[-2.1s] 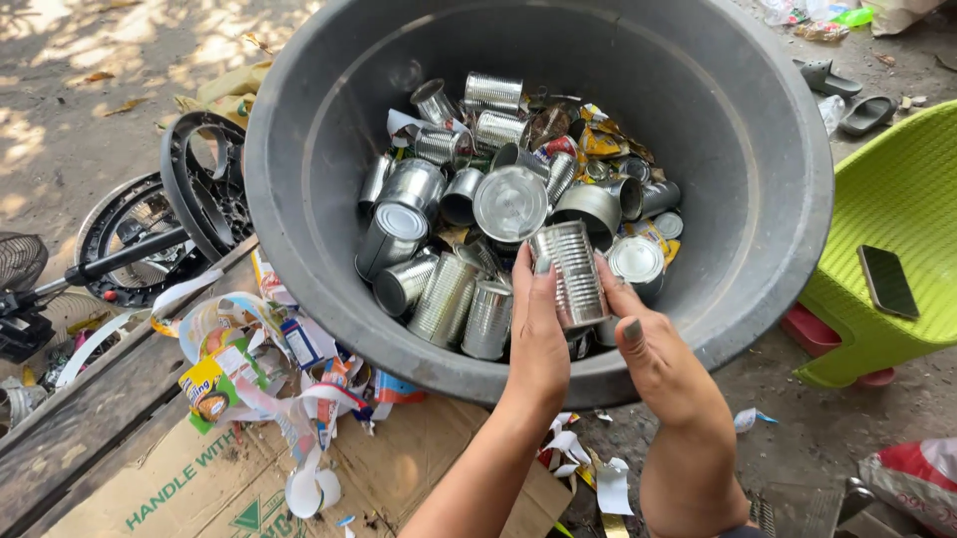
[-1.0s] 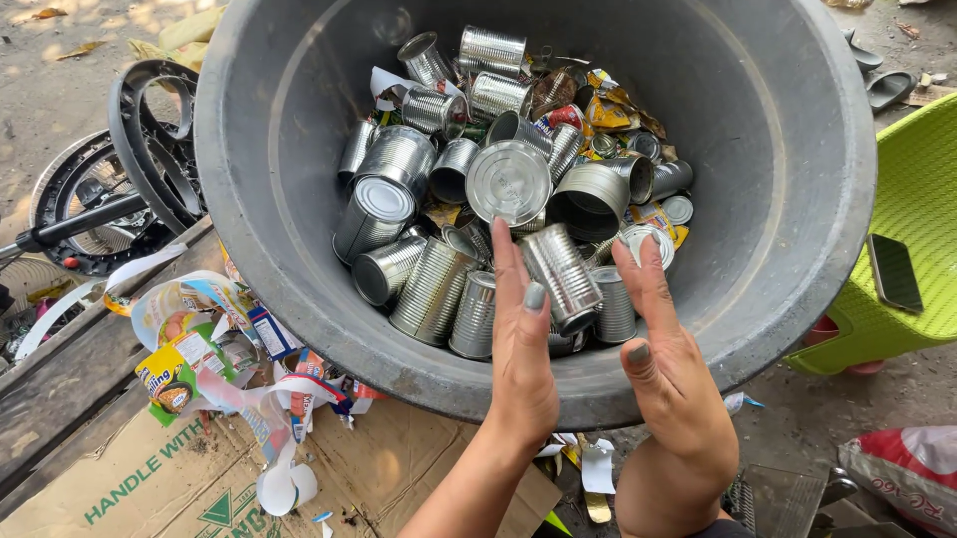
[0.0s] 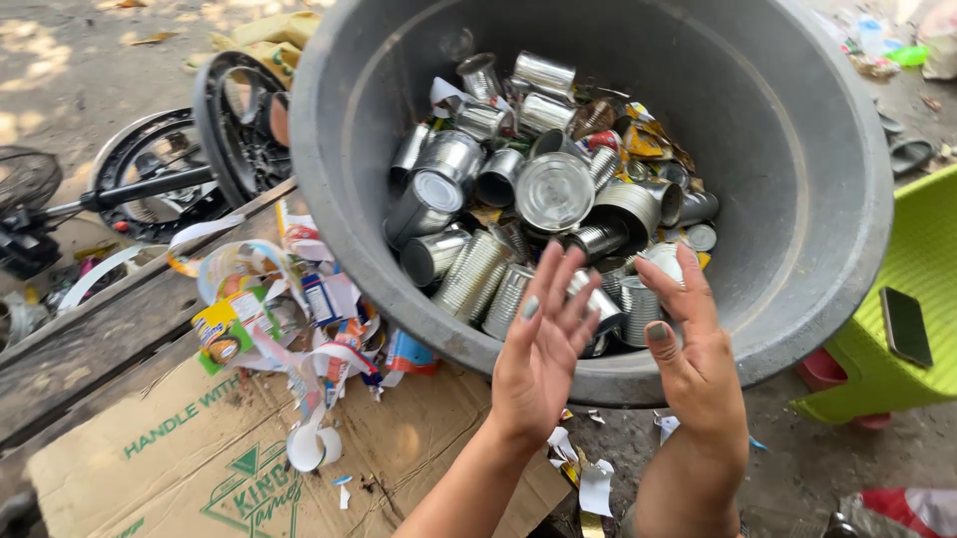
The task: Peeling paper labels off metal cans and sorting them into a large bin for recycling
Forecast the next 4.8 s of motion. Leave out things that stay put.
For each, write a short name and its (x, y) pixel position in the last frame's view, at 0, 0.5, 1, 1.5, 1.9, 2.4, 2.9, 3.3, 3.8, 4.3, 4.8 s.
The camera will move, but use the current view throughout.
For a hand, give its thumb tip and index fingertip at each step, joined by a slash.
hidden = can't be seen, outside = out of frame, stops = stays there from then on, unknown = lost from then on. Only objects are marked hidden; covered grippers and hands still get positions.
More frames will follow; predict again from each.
left hand: (531, 303)/(551, 241) outside outside outside outside outside outside outside outside outside outside
right hand: (647, 324)/(679, 245) (593, 333)/(626, 265) outside outside outside outside outside outside outside outside outside

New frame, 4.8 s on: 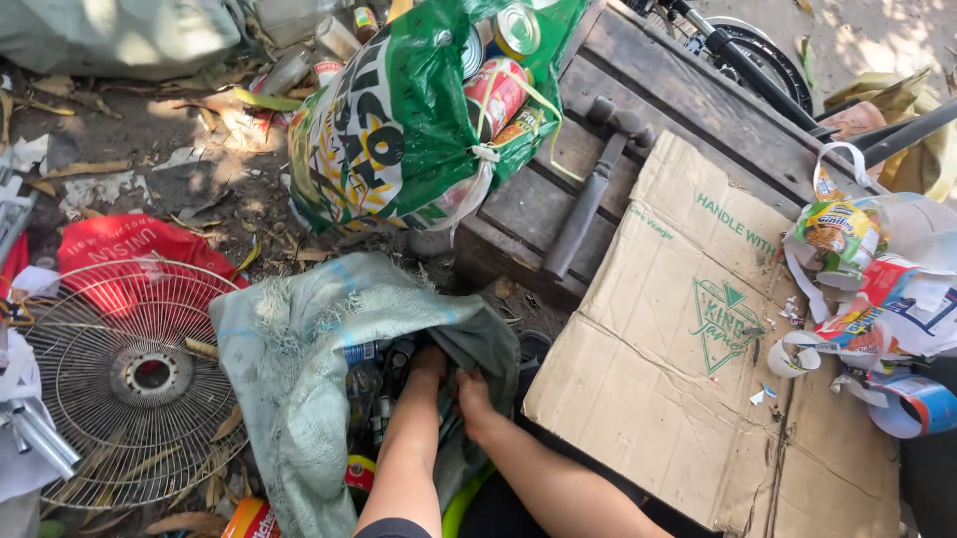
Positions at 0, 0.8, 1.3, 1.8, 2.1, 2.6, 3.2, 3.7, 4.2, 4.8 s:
yellow-labelled can with pull-tab lid: hidden (435, 375) (469, 439) (812, 418) (827, 350) (798, 301) (810, 302) (840, 305) (837, 308) (827, 310)
left hand: (452, 360)/(451, 353) (447, 380)/(419, 363) (460, 449)/(430, 387) (791, 392)/(751, 330) (790, 320)/(784, 305) (754, 277)/(747, 276) (774, 284)/(762, 276) (818, 300)/(797, 280) (815, 307)/(794, 284) (801, 308)/(781, 283)
right hand: (460, 370)/(462, 370) (455, 377)/(456, 370) (498, 426)/(482, 399) (742, 432)/(766, 376) (805, 349)/(800, 331) (810, 313)/(805, 298) (801, 305)/(808, 288) (809, 306)/(809, 292) (806, 308)/(805, 297) (802, 317)/(803, 298)

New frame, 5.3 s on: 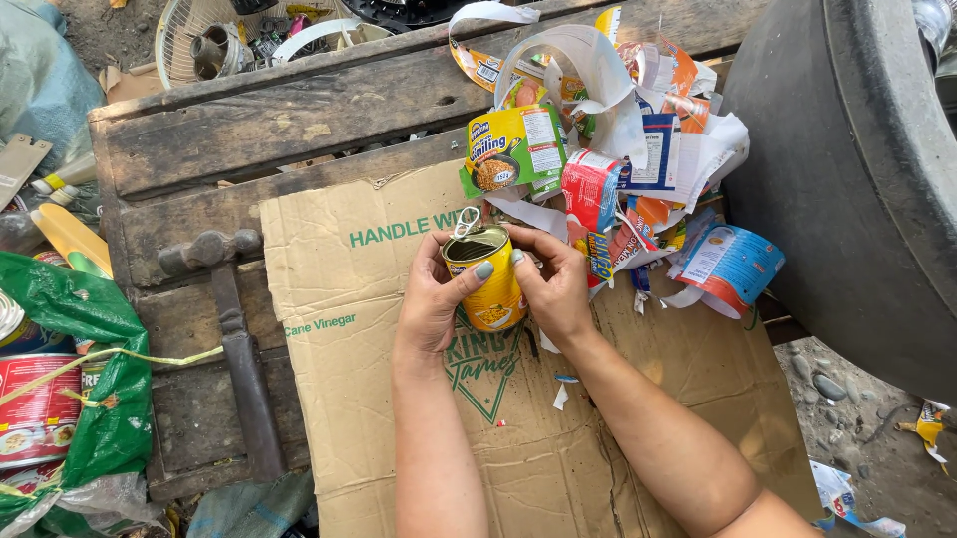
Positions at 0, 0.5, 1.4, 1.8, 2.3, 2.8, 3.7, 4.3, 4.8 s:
left hand: (491, 268)/(466, 241) (494, 269)/(466, 241) (511, 277)/(463, 231) (511, 279)/(464, 231) (509, 276)/(464, 229) (508, 274)/(466, 229) (503, 264)/(467, 222) (494, 261)/(466, 218) (493, 258)/(467, 214)
right hand: (514, 258)/(502, 232) (518, 257)/(503, 233) (518, 247)/(520, 250) (525, 243)/(521, 254) (533, 241)/(529, 254) (522, 244)/(524, 258) (518, 244)/(522, 251) stops

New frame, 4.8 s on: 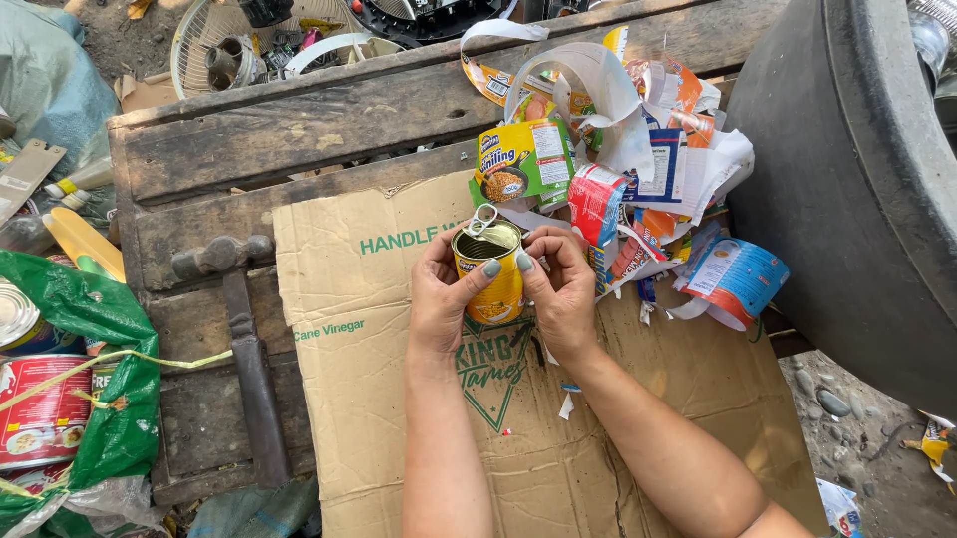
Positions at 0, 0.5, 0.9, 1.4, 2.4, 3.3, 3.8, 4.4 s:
left hand: (500, 267)/(475, 224) (491, 262)/(472, 219) (509, 267)/(465, 210) (504, 266)/(462, 210) (503, 268)/(464, 209) stops
right hand: (521, 256)/(529, 263) (524, 257)/(532, 267) (516, 259)/(523, 268) (517, 259)/(525, 269) (517, 265)/(534, 275) (504, 267)/(510, 256) stops

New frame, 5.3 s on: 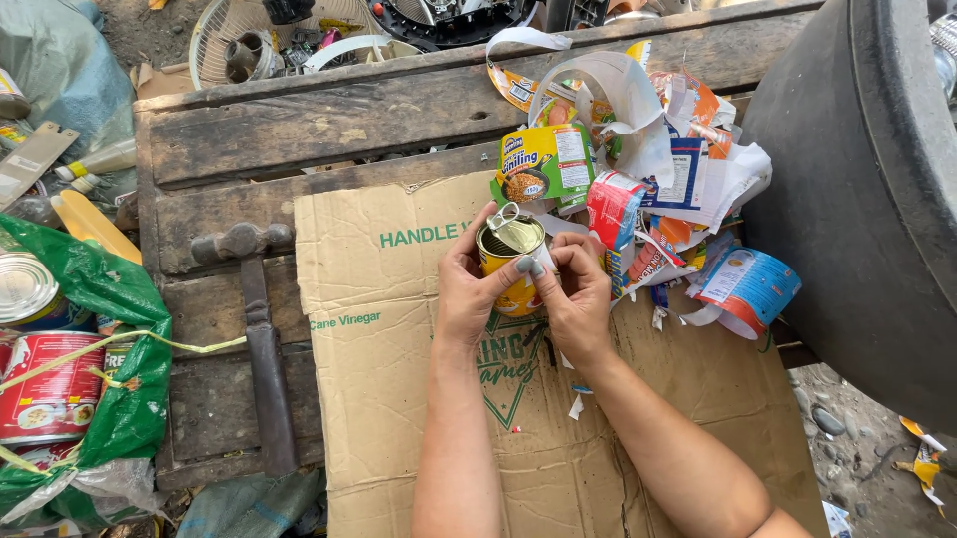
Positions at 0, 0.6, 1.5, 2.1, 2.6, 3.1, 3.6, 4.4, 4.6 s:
right hand: (531, 265)/(541, 280) (535, 260)/(543, 273) (526, 268)/(537, 259) (545, 263)/(547, 274) (538, 265)/(543, 273) (537, 268)/(547, 281) (540, 263)/(552, 276) (537, 263)/(544, 275) (537, 264)/(544, 276)

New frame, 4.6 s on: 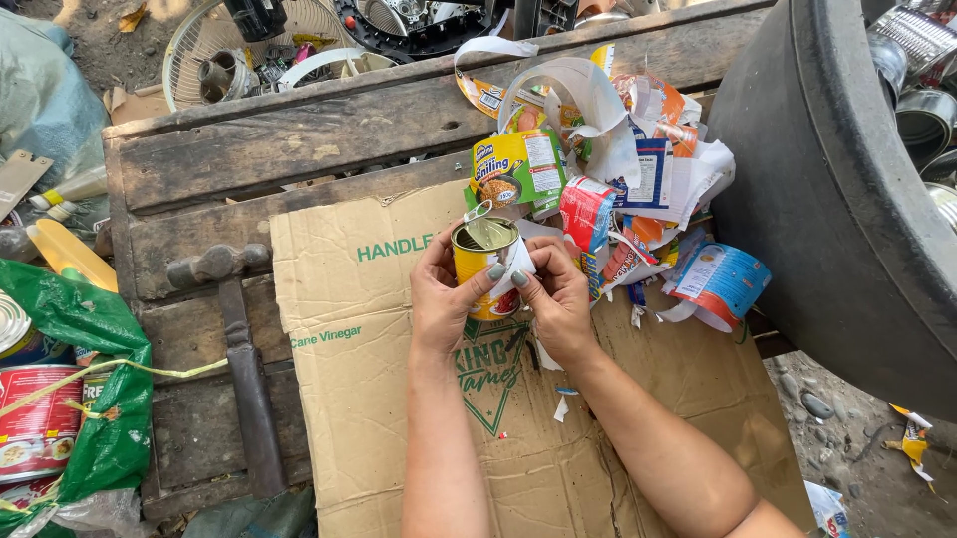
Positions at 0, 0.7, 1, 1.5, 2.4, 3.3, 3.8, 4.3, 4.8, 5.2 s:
yellow-labelled can with pull-tab lid: (489, 269) (491, 270) (488, 270) (483, 268) (470, 258) (481, 260) (472, 265) (476, 264) (490, 265) (490, 266)
left hand: (506, 272)/(467, 221) (500, 271)/(470, 224) (494, 266)/(471, 226) (486, 268)/(468, 226) (508, 268)/(468, 219) (501, 271)/(462, 220) (499, 269)/(457, 228) (509, 277)/(469, 225) (512, 276)/(475, 225) (514, 269)/(481, 227)
right hand: (511, 270)/(519, 281) (505, 273)/(517, 287) (510, 272)/(522, 284) (507, 277)/(526, 265) (527, 257)/(541, 257) (538, 244)/(546, 248) (532, 251)/(543, 249) (527, 256)/(512, 237) (517, 261)/(531, 271) (520, 259)/(535, 271)

